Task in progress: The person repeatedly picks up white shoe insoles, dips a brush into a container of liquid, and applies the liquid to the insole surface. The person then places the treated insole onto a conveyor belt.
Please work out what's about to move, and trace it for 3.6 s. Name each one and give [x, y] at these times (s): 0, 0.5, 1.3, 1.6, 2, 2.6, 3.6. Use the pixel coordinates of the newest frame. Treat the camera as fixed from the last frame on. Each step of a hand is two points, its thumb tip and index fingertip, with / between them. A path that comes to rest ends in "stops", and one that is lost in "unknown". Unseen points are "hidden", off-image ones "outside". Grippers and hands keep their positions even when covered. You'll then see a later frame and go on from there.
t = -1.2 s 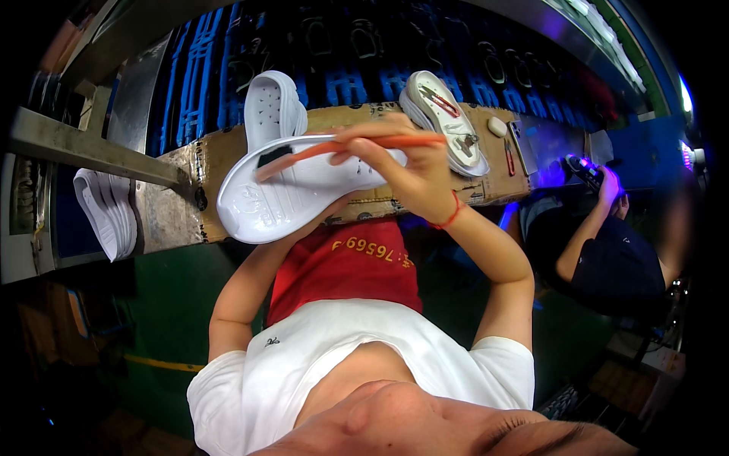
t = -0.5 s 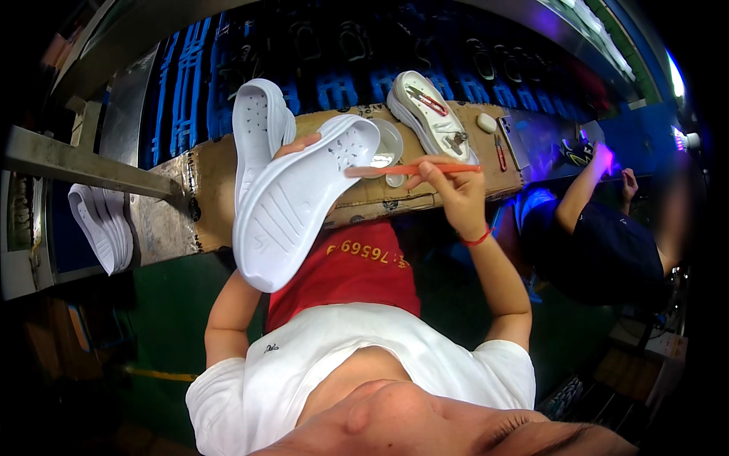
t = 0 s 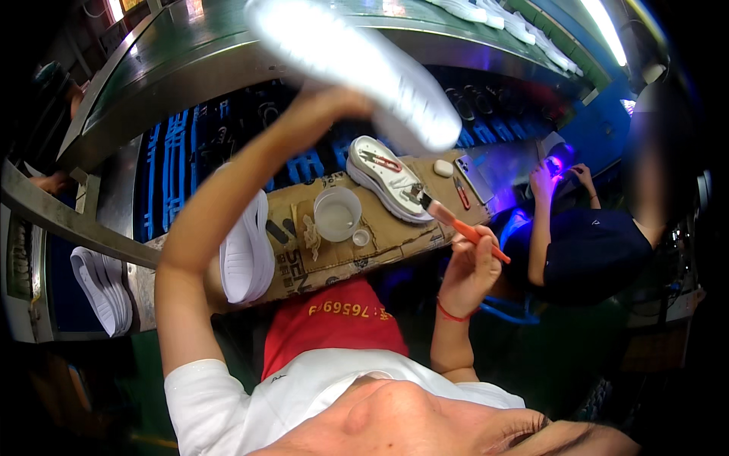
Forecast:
white shoe sole: [240, 239] [240, 239] [229, 224] [262, 243] [293, 264] [289, 234] [248, 249]
orange-handled brush: [461, 226] [406, 233] [363, 192] [370, 196] [310, 191] [350, 207] [256, 207]
left hand: [365, 108]/[374, 73] [249, 188]/[276, 184] [210, 250]/[208, 220] [230, 264]/[270, 250] [255, 272]/[300, 269] [265, 255]/[287, 235] [289, 257]/[268, 219]
right hand: [484, 239]/[470, 225] [422, 230]/[412, 224] [364, 187]/[362, 192] [383, 184]/[372, 189] [315, 199]/[308, 194] [359, 207]/[353, 205] [265, 211]/[258, 206]

